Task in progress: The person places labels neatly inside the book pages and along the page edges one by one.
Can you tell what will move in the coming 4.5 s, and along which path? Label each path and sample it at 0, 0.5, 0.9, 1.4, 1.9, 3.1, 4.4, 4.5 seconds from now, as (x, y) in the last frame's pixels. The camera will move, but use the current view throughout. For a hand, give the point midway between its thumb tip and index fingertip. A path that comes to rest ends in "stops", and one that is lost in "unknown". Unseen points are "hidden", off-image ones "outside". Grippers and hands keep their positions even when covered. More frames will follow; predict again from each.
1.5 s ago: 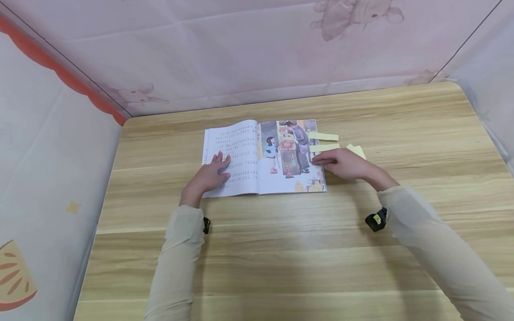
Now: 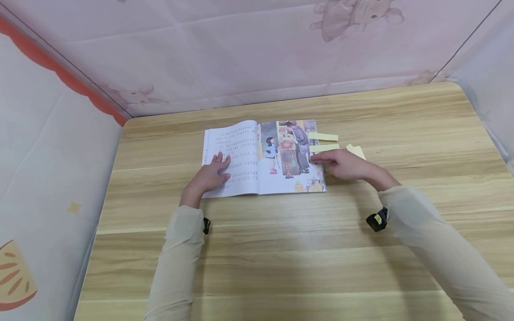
yellow paper label strip: (352, 149) (352, 149) (352, 149) (352, 149) (352, 149) (358, 160) stops
right hand: (317, 162) (319, 164) (323, 160) (335, 153) (350, 148) (354, 154) stops

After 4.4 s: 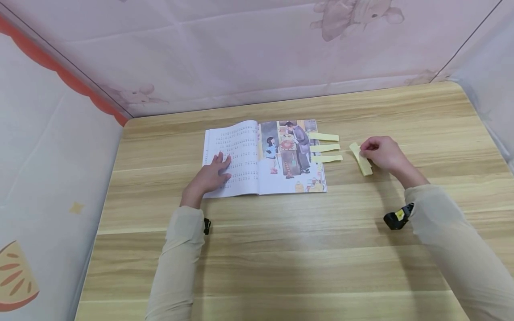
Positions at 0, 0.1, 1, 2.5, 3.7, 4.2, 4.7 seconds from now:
yellow paper label strip: (361, 159) (361, 157) (348, 154) (328, 172) (328, 172) (322, 170) (322, 170)
right hand: (357, 152) (358, 151) (343, 151) (323, 169) (324, 166) (325, 159) (318, 162)

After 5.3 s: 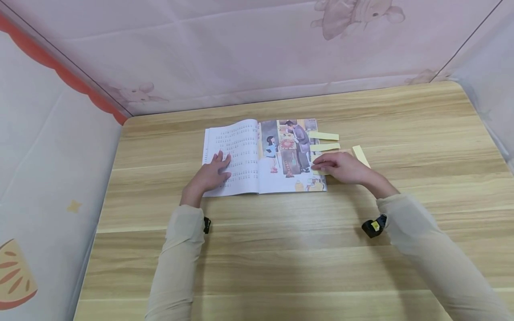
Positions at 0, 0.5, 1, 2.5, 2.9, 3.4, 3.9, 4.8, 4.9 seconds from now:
right hand: (314, 166) (316, 166) (318, 169) (317, 171) (318, 174) (325, 173) (319, 176) (319, 172) (319, 171)

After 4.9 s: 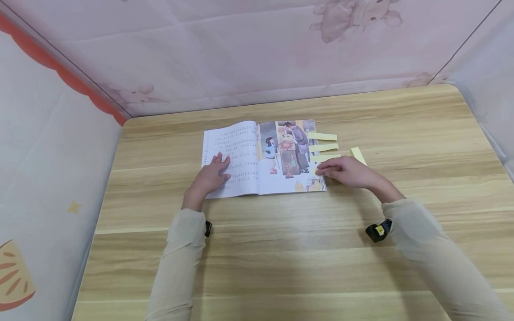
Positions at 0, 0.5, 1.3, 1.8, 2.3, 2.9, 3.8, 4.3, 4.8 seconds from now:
illustrated book: (261, 159) (261, 159) (262, 158) (262, 158) (262, 157) (262, 157) (262, 154) (265, 152) (269, 150)
left hand: (226, 165) (225, 165) (214, 173) (203, 181) (205, 185) (206, 186) (206, 172) (212, 171) (224, 170)

